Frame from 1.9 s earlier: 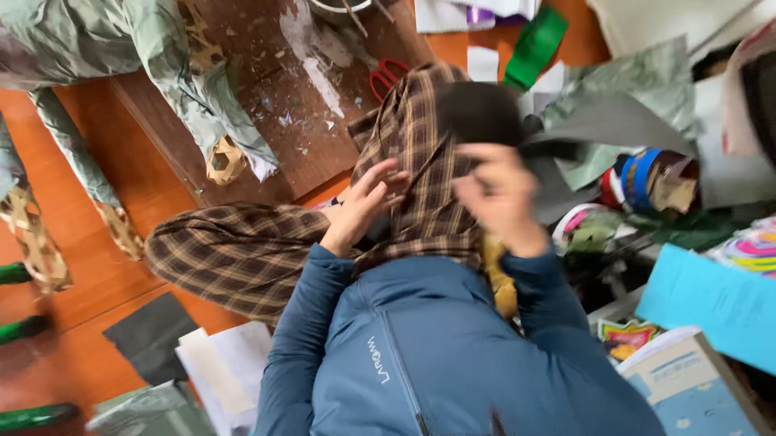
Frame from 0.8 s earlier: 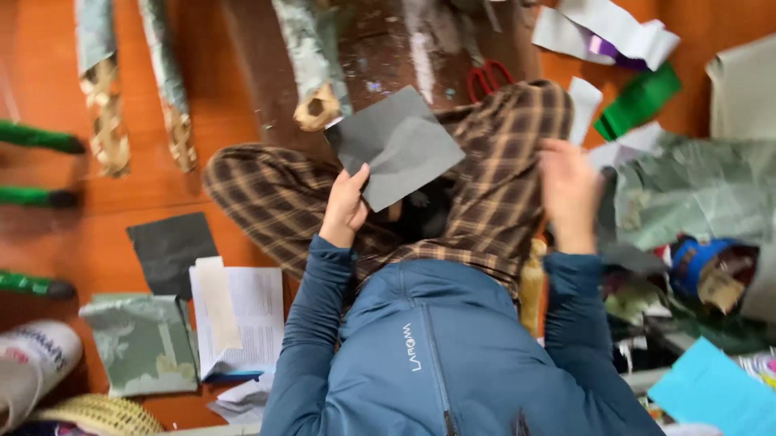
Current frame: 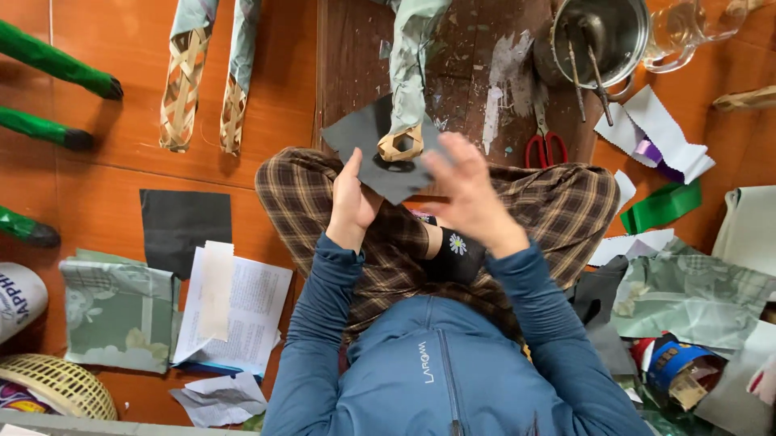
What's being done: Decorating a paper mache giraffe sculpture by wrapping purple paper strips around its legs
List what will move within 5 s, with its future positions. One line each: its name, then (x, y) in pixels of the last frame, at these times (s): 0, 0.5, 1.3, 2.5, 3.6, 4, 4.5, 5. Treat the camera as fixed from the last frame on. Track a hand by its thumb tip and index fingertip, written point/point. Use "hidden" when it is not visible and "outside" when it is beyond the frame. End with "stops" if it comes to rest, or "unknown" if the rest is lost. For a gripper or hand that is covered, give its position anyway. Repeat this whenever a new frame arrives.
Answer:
paper mache giraffe sculpture: (412, 30) (412, 30) (415, 37) (424, 29) outside outside outside outside
purple paper strip: (649, 136) (649, 136) (649, 136) (649, 136) (649, 136) (649, 136) (648, 122) (697, 120)
black paper square: (378, 155) (385, 146) (411, 149) (425, 139) (412, 147) (416, 137) (439, 142) (422, 142)
left hand: (352, 148)/(376, 145) (402, 161)/(377, 143) (424, 120)/(404, 90) (438, 130)/(421, 107) (378, 111)/(381, 112) (400, 105)/(418, 93) (420, 119)/(434, 104) (411, 113)/(423, 106)
right hand: (409, 206)/(420, 154) (414, 138)/(421, 137) (418, 126)/(427, 96) (428, 137)/(440, 139) (427, 123)/(436, 122) (513, 173)/(515, 161) (672, 119)/(717, 92) (748, 112)/(747, 107)

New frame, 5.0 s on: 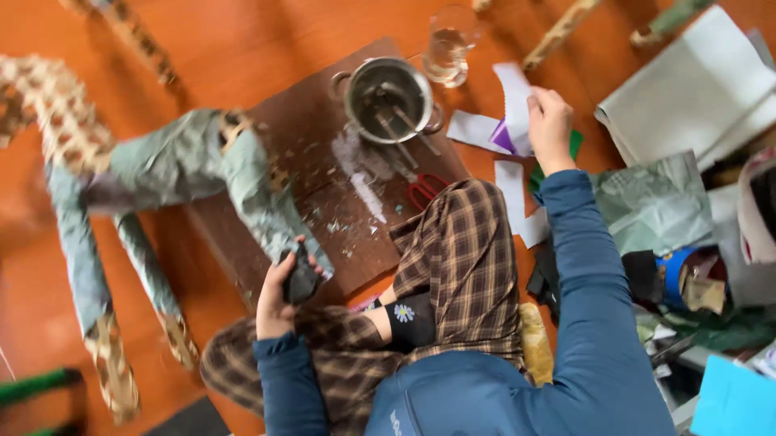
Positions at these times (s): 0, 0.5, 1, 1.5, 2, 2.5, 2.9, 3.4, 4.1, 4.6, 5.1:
paper mache giraffe sculpture: (170, 160) (134, 184) (122, 192) (170, 214) (170, 214) (170, 214) (170, 214) (174, 192) (145, 189) (175, 196) (179, 204)
purple paper strip: (503, 121) (458, 140) (408, 146) (358, 220) (362, 210) (367, 200) (367, 201) (375, 192) (358, 208) (261, 274) (356, 200)
black paper square: (301, 276) (292, 288) (285, 285) (288, 293) (288, 293) (288, 293) (288, 293) (315, 275) (311, 281) (322, 288) hidden
left hand: (288, 254)/(299, 240) (291, 253)/(300, 240) (292, 249)/(298, 238) (231, 279)/(254, 272) (282, 268)/(273, 268) (293, 271)/(282, 260) (325, 267)/(274, 248) (321, 249)/(306, 240) (279, 255)/(283, 238) (193, 291)/(140, 310) (326, 244)/(289, 226)
right hand: (523, 101)/(520, 98) (381, 119)/(383, 116) (377, 139)/(361, 123) (290, 282)/(262, 279) (340, 266)/(341, 293) (326, 244)/(335, 245) (333, 241)/(341, 241) (338, 239)/(347, 256) (287, 242)/(288, 228) (306, 240)/(310, 220) (333, 236)/(337, 240)

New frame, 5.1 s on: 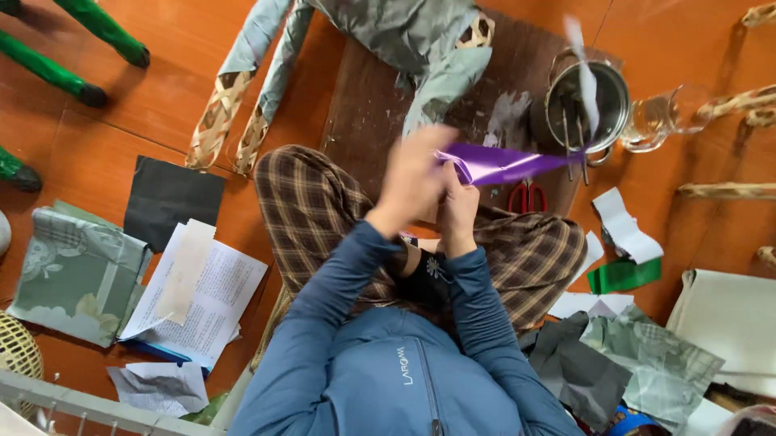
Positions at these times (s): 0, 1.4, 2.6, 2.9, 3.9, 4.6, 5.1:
paper mache giraffe sculpture: (394, 30) (395, 49) (410, 38) (409, 38) (438, 38) (414, 32) (408, 36)
purple paper strip: (497, 163) (421, 177) (461, 166) (469, 157) (465, 165) (472, 148) (441, 155)
left hand: (464, 177)/(454, 135) (413, 173)/(385, 138) (441, 184)/(419, 149) (445, 177)/(415, 136) (481, 164)/(476, 115) (446, 166)/(434, 158) (455, 173)/(432, 149)
right hand: (449, 173)/(446, 178) (429, 146)/(417, 154) (533, 169)/(527, 185) (468, 179)/(465, 165) (460, 144)/(452, 151) (518, 149)/(523, 154) (459, 137)/(476, 129)

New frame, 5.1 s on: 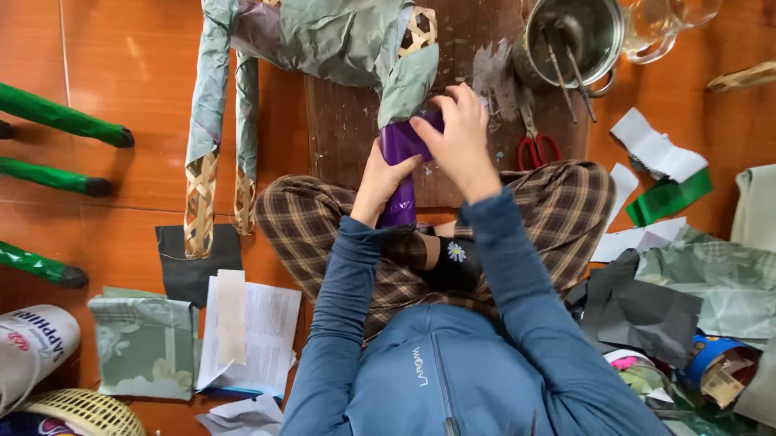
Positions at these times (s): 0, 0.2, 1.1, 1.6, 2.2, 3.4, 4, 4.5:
paper mache giraffe sculpture: (327, 39) (329, 41) (334, 41) (332, 43) (340, 52) (329, 54) stops
purple paper strip: (406, 145) (412, 148) (401, 198) (397, 185) (401, 189) stops
black paper square: (398, 230) (399, 231) (402, 243) (403, 251) (412, 250) stops
thin glue stick: (563, 85) (563, 85) (563, 85) (563, 85) (563, 85) (525, 134) (397, 165) (401, 185)
left hand: (426, 159)/(400, 140) (425, 154)/(400, 137) (418, 161)/(384, 123) (427, 174)/(383, 124) (405, 146)/(353, 112) (368, 133)/(373, 115) (360, 136)/(366, 112) (357, 135)/(360, 108)
right hand: (415, 123)/(432, 109) (428, 125)/(436, 121) (387, 139)/(433, 105) (375, 120)/(435, 80) (384, 131)/(426, 96) (516, 170)/(507, 155) (443, 202)/(424, 184) (435, 236)/(415, 203)

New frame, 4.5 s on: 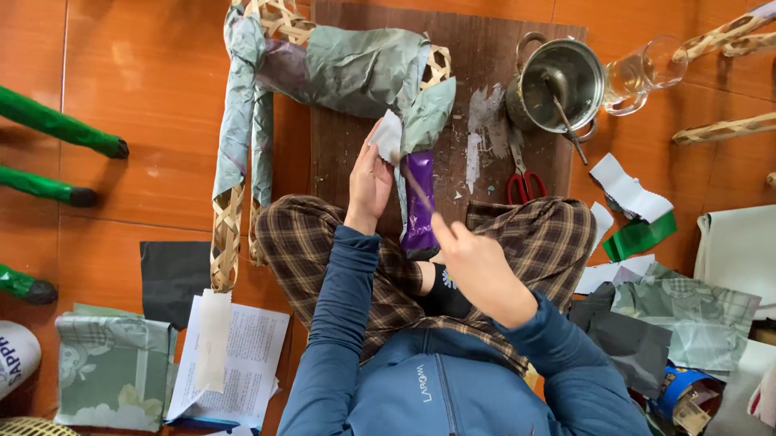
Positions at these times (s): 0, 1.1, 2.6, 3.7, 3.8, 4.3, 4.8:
paper mache giraffe sculpture: (354, 73) (354, 73) (359, 62) (358, 53) (358, 56) (347, 67) (405, 34)
purple paper strip: (418, 196) (427, 177) (430, 178) (427, 159) (427, 162) (412, 185) (540, 131)
black paper square: (421, 253) (421, 253) (421, 253) (421, 253) (421, 253) (421, 256) (550, 188)
thin glue stick: (418, 190) (572, 146) stops
left hand: (376, 142)/(381, 118) (364, 124)/(402, 107) (447, 177)/(411, 147) (437, 178)/(407, 140) (436, 180)/(404, 141) (209, 266)/(185, 253) (281, 216)/(276, 192)
right hand: (449, 241)/(432, 208) (452, 134)/(461, 118) (418, 113)/(435, 119) (419, 82)/(453, 45) (424, 82)/(457, 45) (428, 235)/(418, 196) (517, 232)/(507, 199)

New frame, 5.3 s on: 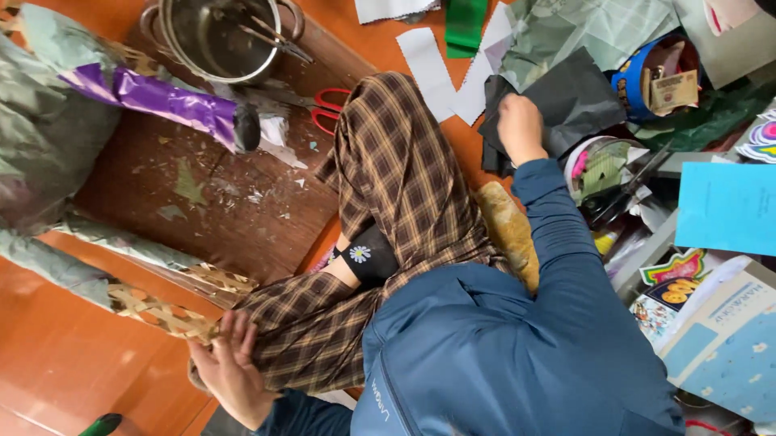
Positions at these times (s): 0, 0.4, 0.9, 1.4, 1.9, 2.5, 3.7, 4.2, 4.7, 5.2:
paper mache giraffe sculpture: (42, 133) (55, 142) (47, 154) (47, 154) (47, 154) (47, 154) (134, 243) (146, 251) (147, 250) (72, 223)
black paper square: (570, 103) (552, 99) (327, 144) (275, 246) (266, 295) (229, 318) (227, 282) (243, 255) (218, 290) (235, 291)
left hand: (210, 332)/(188, 321) (248, 306)/(253, 294) (308, 243)/(312, 219) (269, 267)/(273, 256) (263, 310)/(269, 292) (267, 308)/(262, 278) (217, 258)/(200, 259) (209, 258)/(199, 260) (207, 265)/(203, 258) (213, 265)/(232, 253)
right hand: (498, 109)/(502, 106) (510, 118)/(511, 117) (341, 204)/(339, 187) (296, 218)/(295, 199) (294, 248)/(284, 239) (259, 287)/(248, 289) (251, 267)/(242, 256) (272, 242)/(269, 222) (226, 271)/(196, 255) (220, 277)/(210, 278)

